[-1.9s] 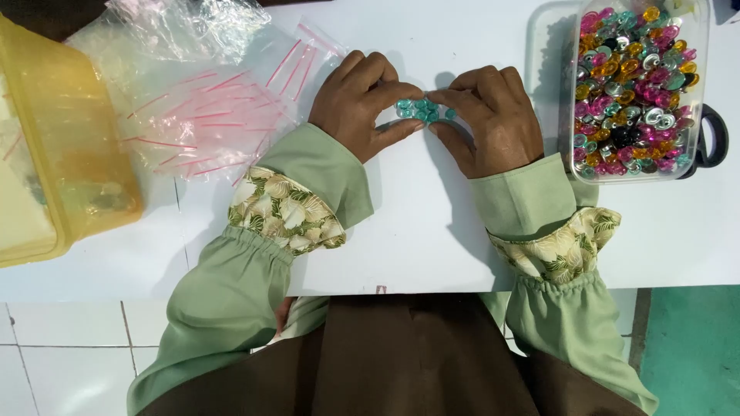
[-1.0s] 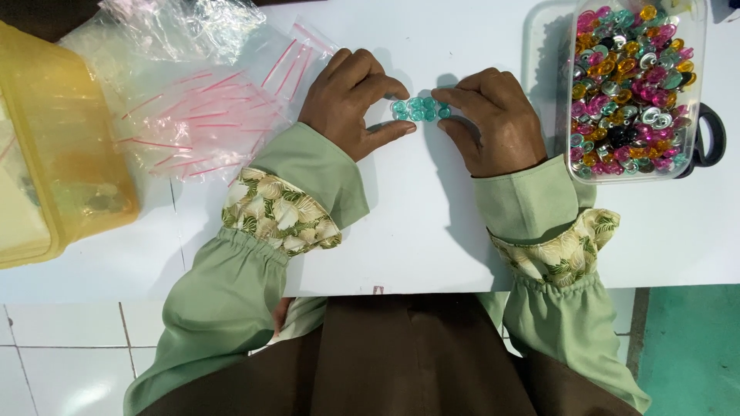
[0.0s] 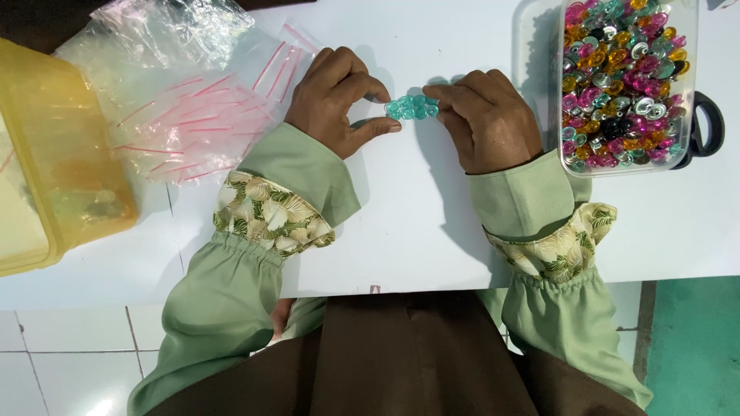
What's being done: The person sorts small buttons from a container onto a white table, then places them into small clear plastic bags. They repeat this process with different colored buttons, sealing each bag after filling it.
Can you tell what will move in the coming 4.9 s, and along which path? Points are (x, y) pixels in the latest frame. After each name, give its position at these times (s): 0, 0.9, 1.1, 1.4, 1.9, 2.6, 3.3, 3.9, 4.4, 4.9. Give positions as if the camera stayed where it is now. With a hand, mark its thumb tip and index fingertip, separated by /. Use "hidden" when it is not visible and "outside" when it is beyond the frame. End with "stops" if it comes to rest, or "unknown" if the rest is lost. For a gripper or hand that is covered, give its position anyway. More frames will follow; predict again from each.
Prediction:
small clear zip bag: hidden hidden hidden hidden (247, 90) (204, 73) (327, 118) (346, 120) (340, 133) (340, 129)
left hand: (404, 127)/(383, 98) (361, 91)/(382, 88) (350, 102)/(381, 86) (146, 85)/(148, 31) (51, 70)/(73, 12) (135, 74)/(93, 30) (328, 120)/(323, 102) (345, 112)/(333, 114) (354, 126)/(341, 116) (371, 157)/(357, 87)
right hand: (444, 106)/(429, 89) (470, 87)/(447, 73) (470, 91)/(446, 73) (463, 90)/(452, 67) (257, 92)/(242, 46) (239, 84)/(203, 44) (354, 121)/(356, 81) (367, 116)/(355, 104) (362, 130)/(364, 129) (364, 149)/(362, 147)

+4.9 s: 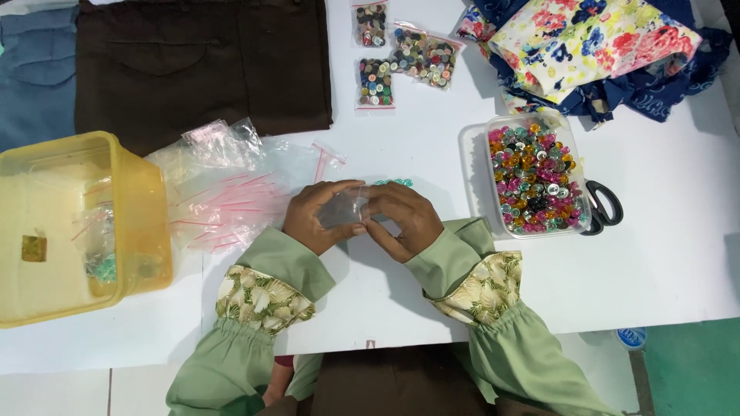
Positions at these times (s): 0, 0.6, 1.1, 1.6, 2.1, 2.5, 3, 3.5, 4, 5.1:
teal translucent buttons: (395, 183) (395, 183) (395, 183) (395, 183) (395, 183) (395, 183) (376, 188) (378, 187) (378, 194) (371, 192)
small clear zip bag: (346, 208) (344, 209) (338, 216) (335, 218) (329, 215) (325, 207) (333, 207) (356, 197) (356, 202) (353, 212)
left hand: (367, 227)/(357, 183) (365, 238)/(354, 183) (367, 240)/(360, 186) (364, 232)/(360, 196) (354, 221)/(347, 201) (357, 214)/(340, 196) (364, 211)/(348, 193) (382, 199)/(369, 181) (378, 197)/(365, 184) (376, 204)/(363, 196)
right hand: (363, 219)/(361, 218) (359, 224)/(353, 221) (358, 235)/(354, 228) (359, 234)/(356, 234) (358, 232)/(339, 220) (373, 213)/(369, 180) (385, 200)/(382, 199) (392, 194)/(386, 192) (389, 187)/(381, 184) (366, 211)/(360, 215)

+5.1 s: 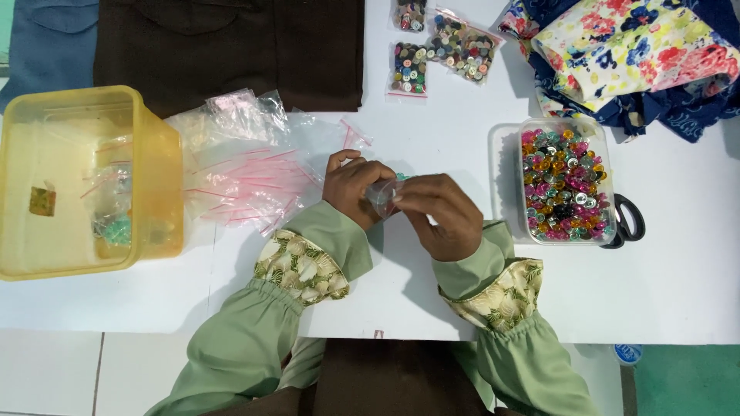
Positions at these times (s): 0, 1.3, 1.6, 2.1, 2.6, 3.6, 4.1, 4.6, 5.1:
small clear zip bag: (382, 196) (361, 168) (359, 170) (373, 179) (381, 185) (384, 196) (390, 192) (404, 179) (428, 160)
left hand: (402, 191)/(390, 182) (393, 170)/(374, 161) (392, 167)/(374, 160) (407, 181)/(391, 170) (410, 183)/(395, 172) (409, 193)/(397, 178) (406, 197)/(398, 173) (402, 179)/(398, 176) (396, 174)/(399, 165)
right hand: (399, 196)/(395, 199) (443, 166)/(432, 156) (421, 198)/(421, 166) (434, 186)/(427, 182) (427, 176)/(416, 174) (385, 210)/(388, 195) (393, 200)/(394, 200) (421, 178)/(420, 176) (461, 160)/(453, 161)

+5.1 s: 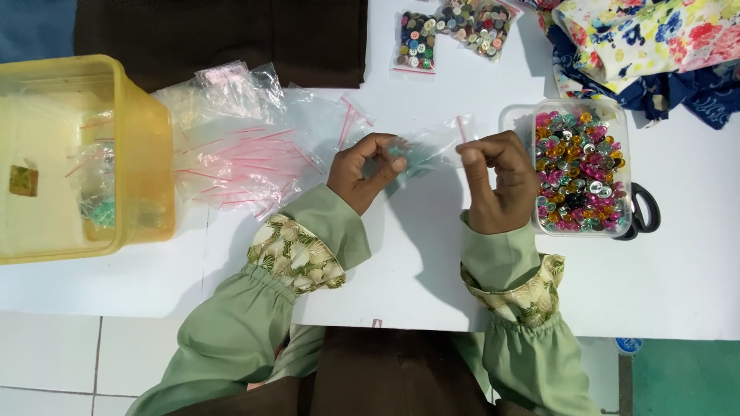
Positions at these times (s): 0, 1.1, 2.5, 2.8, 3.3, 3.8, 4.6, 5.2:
small clear zip bag: (432, 146) (394, 176) (389, 154) (381, 146) (385, 150) (389, 156) (401, 175) (378, 147)
left hand: (398, 159)/(401, 150) (428, 183)/(416, 126) (408, 172)/(397, 118) (403, 157)/(383, 107) (409, 165)/(391, 115) (411, 171)/(399, 121) (418, 188)/(419, 139) (401, 161)/(382, 108)
right hand: (469, 147)/(460, 148) (407, 175)/(405, 172) (419, 173)/(413, 138) (424, 172)/(411, 151) (418, 174)/(410, 170) (428, 164)/(425, 160) (420, 170)/(418, 165) (428, 161)/(418, 140)

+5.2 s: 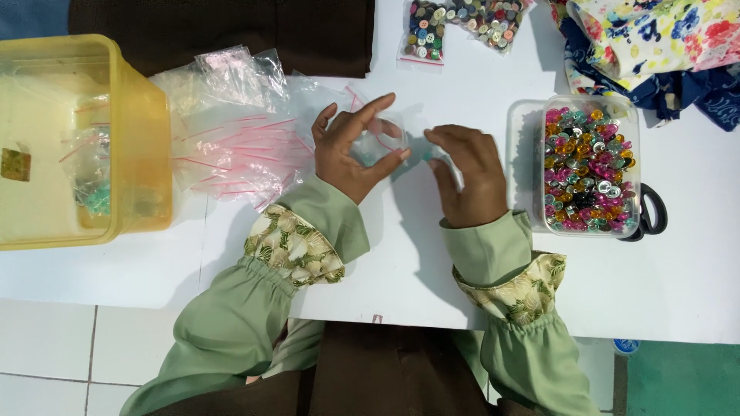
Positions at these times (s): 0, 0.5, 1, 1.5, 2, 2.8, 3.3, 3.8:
teal translucent buttons: (416, 153) (405, 161) (394, 170) (398, 166) (424, 173) stops
small clear zip bag: (385, 139) (390, 144) (404, 165) (407, 158) (434, 154) (420, 164) stops
left hand: (408, 154)/(390, 98) (413, 159)/(400, 106) (424, 178)/(422, 126) (428, 178)/(419, 119) (429, 183)/(413, 167) (414, 156)/(410, 150) stops
right hand: (436, 155)/(427, 132) (425, 165)/(415, 169) (431, 164)/(429, 155) (428, 160)/(433, 158) (466, 146)/(480, 132) (440, 156)/(441, 152) (437, 157)/(439, 157) (440, 158)/(440, 158)

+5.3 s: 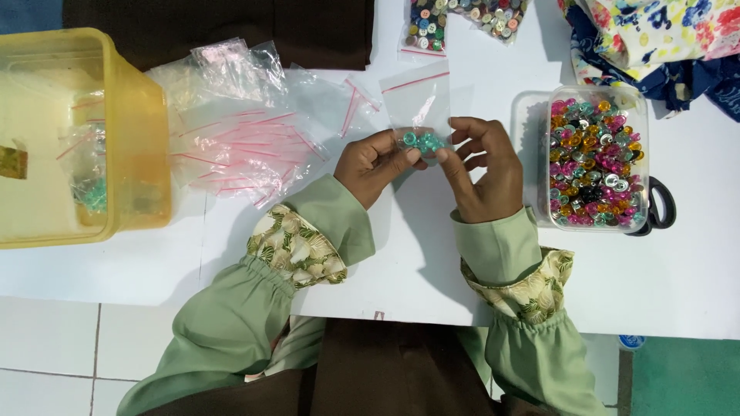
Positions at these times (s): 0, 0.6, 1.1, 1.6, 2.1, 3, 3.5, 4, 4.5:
teal translucent buttons: (422, 142) (437, 147) (443, 153) (437, 143) (428, 154) (430, 153) (431, 165) (422, 156) (419, 152)
small clear zip bag: (419, 113) (417, 131) (434, 146) (437, 133) (448, 137) (442, 132) (451, 143) (442, 138) (437, 123)
left hand: (420, 149)/(429, 136) (396, 132)/(400, 128) (405, 138)/(408, 135) (408, 142)/(408, 135) (410, 142)/(412, 139) (426, 171)/(416, 165) (422, 168)/(416, 165) (425, 170)/(415, 166) (418, 150)/(411, 136)
right hand: (441, 144)/(455, 122) (441, 152)/(449, 142) (458, 143)/(473, 121) (457, 140)/(470, 116) (425, 166)/(439, 140) (434, 156)/(438, 154) (433, 154)/(436, 146) (429, 153)/(429, 144) (428, 159)/(434, 144)

